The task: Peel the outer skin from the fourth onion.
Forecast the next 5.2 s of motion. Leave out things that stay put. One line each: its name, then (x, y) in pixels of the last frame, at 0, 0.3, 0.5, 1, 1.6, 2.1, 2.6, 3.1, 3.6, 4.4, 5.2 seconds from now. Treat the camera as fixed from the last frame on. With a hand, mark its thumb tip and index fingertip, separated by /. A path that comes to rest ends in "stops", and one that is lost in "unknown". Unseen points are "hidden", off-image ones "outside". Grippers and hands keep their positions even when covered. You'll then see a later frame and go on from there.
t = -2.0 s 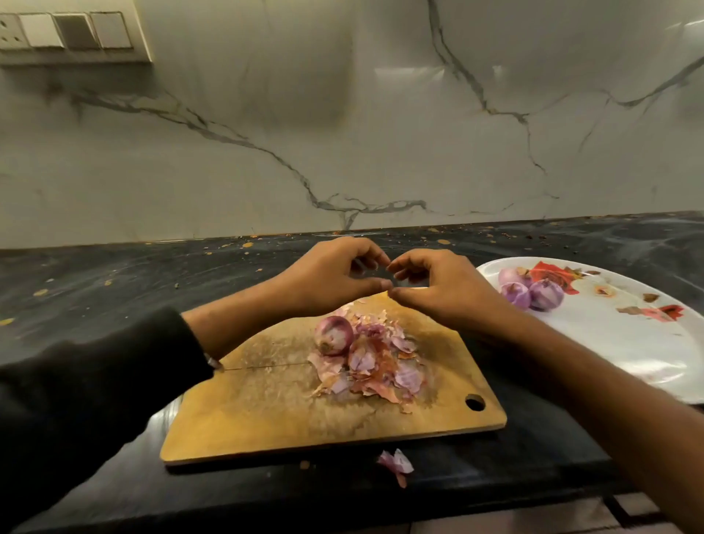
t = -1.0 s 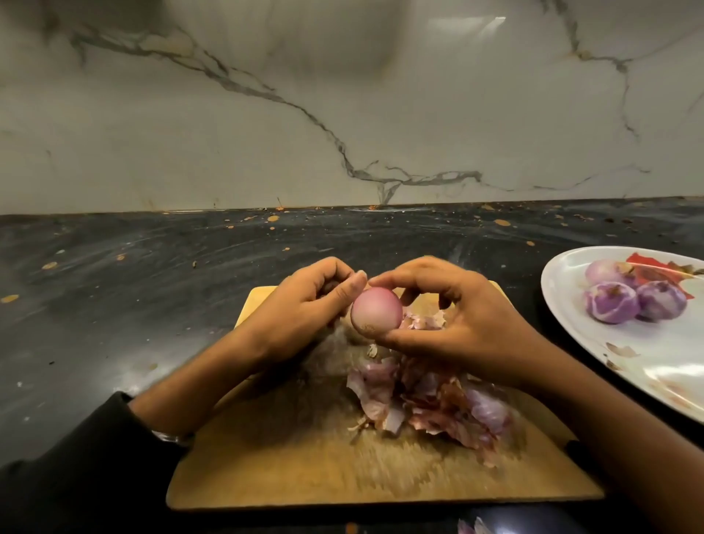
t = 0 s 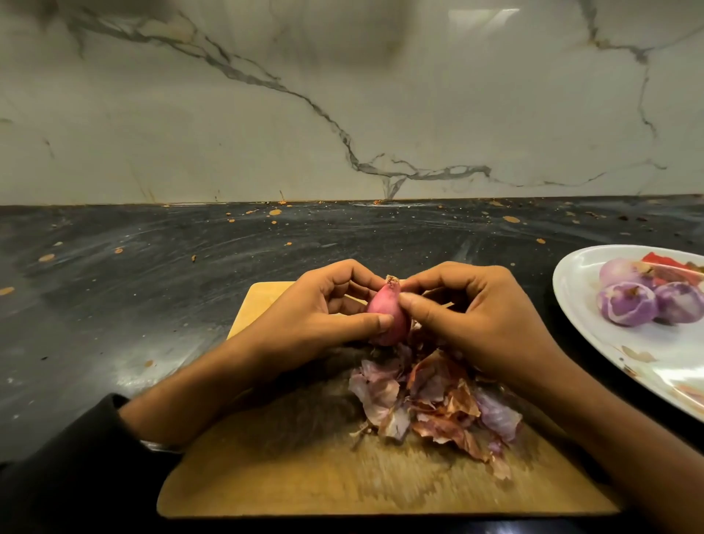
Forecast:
small red onion: (387, 315) (388, 316) (390, 312) (390, 312) (389, 314) (386, 313) (377, 309) (383, 311) (386, 318) (371, 310) (377, 309)
left hand: (386, 327)/(386, 296) (394, 328)/(390, 299) (400, 331)/(392, 299) (392, 321)/(392, 287) (394, 339)/(392, 291) (396, 334)/(401, 291) (375, 298)/(389, 271) (386, 303)/(396, 281) (406, 351)/(403, 299) (387, 304)/(392, 282) (396, 341)/(386, 293)
right hand: (405, 304)/(398, 293) (404, 302)/(401, 305) (410, 303)/(408, 309) (403, 294)/(396, 284) (409, 289)/(402, 284) (411, 287)/(409, 291) (409, 302)/(424, 331) (405, 288)/(396, 301) (408, 296)/(407, 311) (415, 293)/(410, 307) (404, 292)/(394, 292)

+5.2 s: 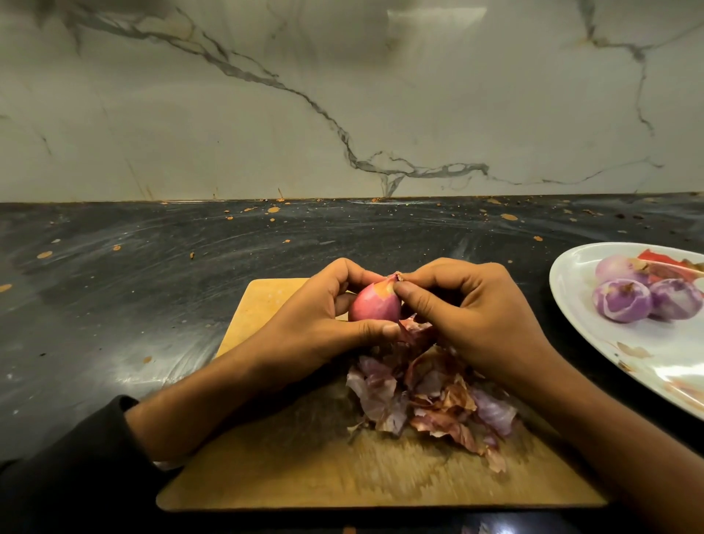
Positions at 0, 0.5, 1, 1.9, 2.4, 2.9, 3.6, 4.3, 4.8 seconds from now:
small red onion: (375, 305) (374, 307) (383, 304) (379, 308) (378, 302) (376, 283) (388, 298) (384, 309) (386, 318)
left hand: (393, 336)/(384, 289) (396, 342)/(384, 291) (395, 326)/(392, 277) (400, 333)/(383, 284) (402, 323)/(397, 283) (378, 298)/(385, 253) (393, 317)/(394, 276) (407, 347)/(391, 288) (406, 349)/(391, 295)
right hand: (401, 288)/(391, 288) (405, 295)/(395, 289) (408, 292)/(404, 287) (399, 296)/(396, 289) (406, 283)/(401, 285) (417, 286)/(399, 279) (416, 277)/(404, 271) (408, 291)/(399, 295) (407, 299)/(406, 302)

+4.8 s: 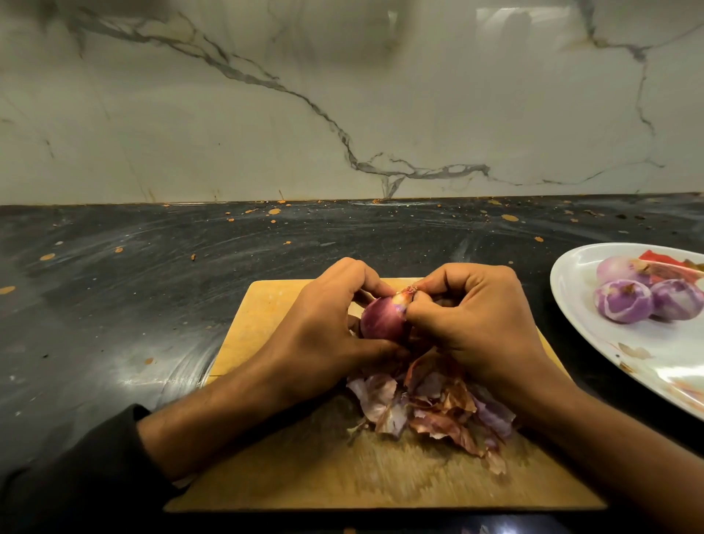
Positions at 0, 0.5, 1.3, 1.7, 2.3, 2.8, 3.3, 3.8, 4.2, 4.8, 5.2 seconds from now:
small red onion: (386, 319) (383, 296) (388, 297) (375, 289) (376, 284) (379, 298) (385, 302) (384, 292) (386, 297) (387, 301) (383, 295)
left hand: (407, 350)/(392, 296) (391, 320)/(398, 271) (397, 328)/(403, 274) (385, 306)/(393, 264) (372, 292)/(380, 259) (385, 321)/(382, 280) (394, 327)/(388, 284) (383, 298)/(399, 264) (385, 307)/(399, 269) (394, 319)/(398, 278) (384, 304)/(391, 269)
right hand: (407, 300)/(406, 303) (417, 279)/(407, 282) (426, 276)/(430, 281) (421, 285)/(421, 271) (400, 289)/(404, 281) (403, 287)/(395, 295) (407, 292)/(401, 295) (408, 278)/(403, 276) (413, 280)/(401, 280) (412, 280)/(408, 282) (401, 284)/(395, 283)

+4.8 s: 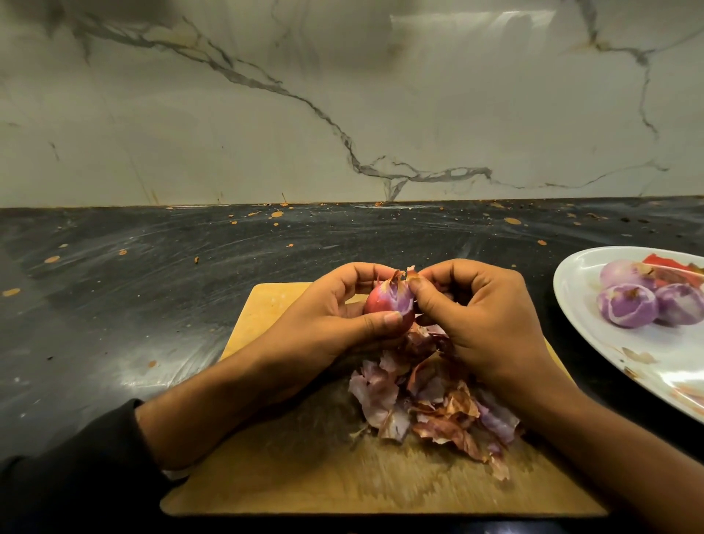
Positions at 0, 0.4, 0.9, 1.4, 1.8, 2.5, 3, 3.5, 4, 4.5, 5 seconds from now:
small red onion: (389, 305) (386, 299) (390, 306) (391, 308) (395, 310) (385, 295) (384, 295) (384, 293) (381, 298) (389, 301) (387, 291)
left hand: (396, 323)/(401, 282) (386, 308)/(393, 272) (390, 319)/(398, 282) (389, 318)/(403, 287) (388, 316)/(406, 287) (388, 305)/(389, 268) (395, 318)/(392, 277) (379, 296)/(394, 267) (392, 322)/(392, 278) (396, 320)/(405, 280) (385, 295)/(398, 272)
right hand: (415, 284)/(410, 286) (404, 288)/(398, 287) (410, 292)/(407, 294) (412, 294)/(410, 297) (416, 291)/(414, 297) (404, 281)/(392, 286) (410, 282)/(397, 293) (419, 281)/(406, 293) (404, 285)/(398, 307) (415, 285)/(412, 301) (409, 279)/(399, 278)

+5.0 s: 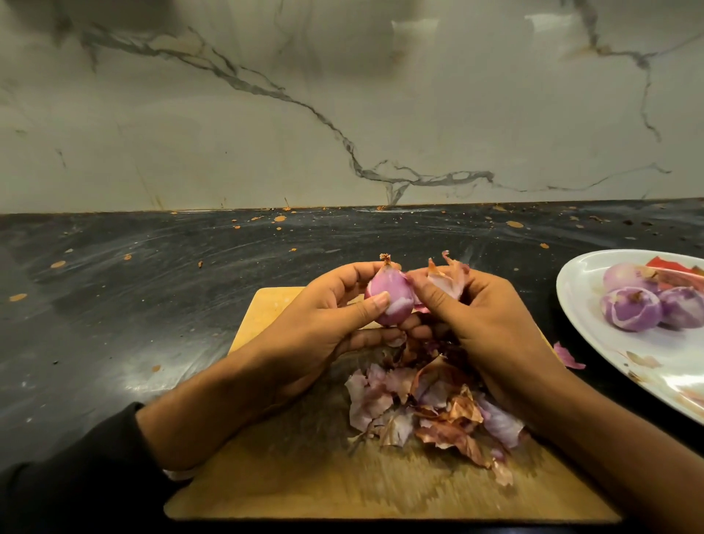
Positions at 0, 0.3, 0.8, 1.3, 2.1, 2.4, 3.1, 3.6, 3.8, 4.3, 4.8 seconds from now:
small red onion: (389, 295) (392, 299) (397, 298) (391, 302) (389, 289) (376, 279) (365, 271) (366, 290) (375, 291) (374, 288) (375, 283)
left hand: (388, 300)/(401, 276) (386, 301)/(399, 276) (392, 302)/(404, 275) (396, 323)/(399, 281) (381, 298)/(395, 267) (367, 285)/(380, 255) (351, 267)/(369, 239) (360, 269)/(383, 259) (362, 273)/(381, 258) (368, 281)/(382, 259) (371, 287)/(381, 246)
right hand: (412, 283)/(401, 283) (413, 285)/(405, 298) (420, 278)/(408, 280) (415, 284)/(407, 294) (440, 277)/(429, 284) (451, 271)/(440, 276) (435, 284)/(424, 288) (414, 291)/(423, 328) (415, 299)/(425, 308) (395, 308)/(402, 327) (392, 308)/(404, 332)

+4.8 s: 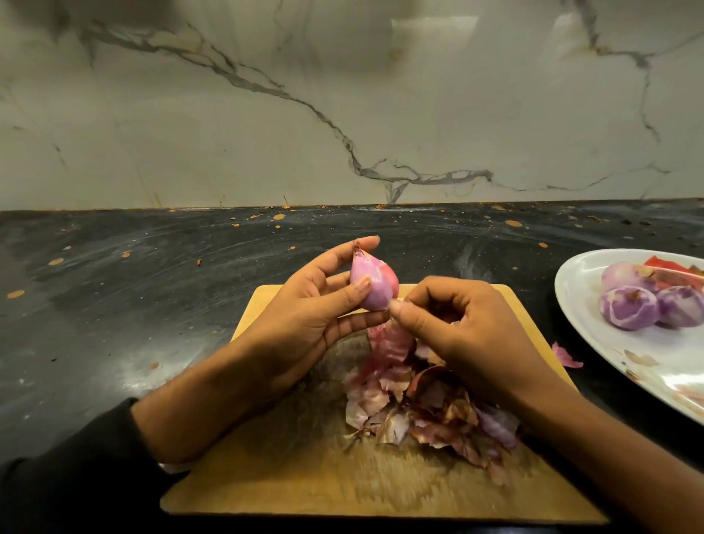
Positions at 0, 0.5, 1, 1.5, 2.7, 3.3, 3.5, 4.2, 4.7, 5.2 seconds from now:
small red onion: (374, 281) (374, 280) (376, 292) (384, 301) (384, 297) (388, 296) (379, 293) (378, 291) (381, 283) (376, 287)
left hand: (370, 285)/(380, 244) (375, 295)/(382, 254) (389, 320)/(386, 276) (394, 330)/(393, 282) (387, 311)/(396, 272) (392, 315)/(403, 273) (383, 305)/(392, 273) (385, 302)/(393, 267) (373, 282)/(387, 253) (376, 292)/(387, 261)
right hand: (391, 306)/(403, 329) (408, 306)/(431, 323) (403, 294)/(396, 294) (408, 299)/(406, 303) (407, 285)/(400, 292) (419, 285)/(418, 295) (421, 285)/(417, 294) (400, 303)/(403, 299) (417, 286)/(410, 289) (410, 291)/(406, 287)

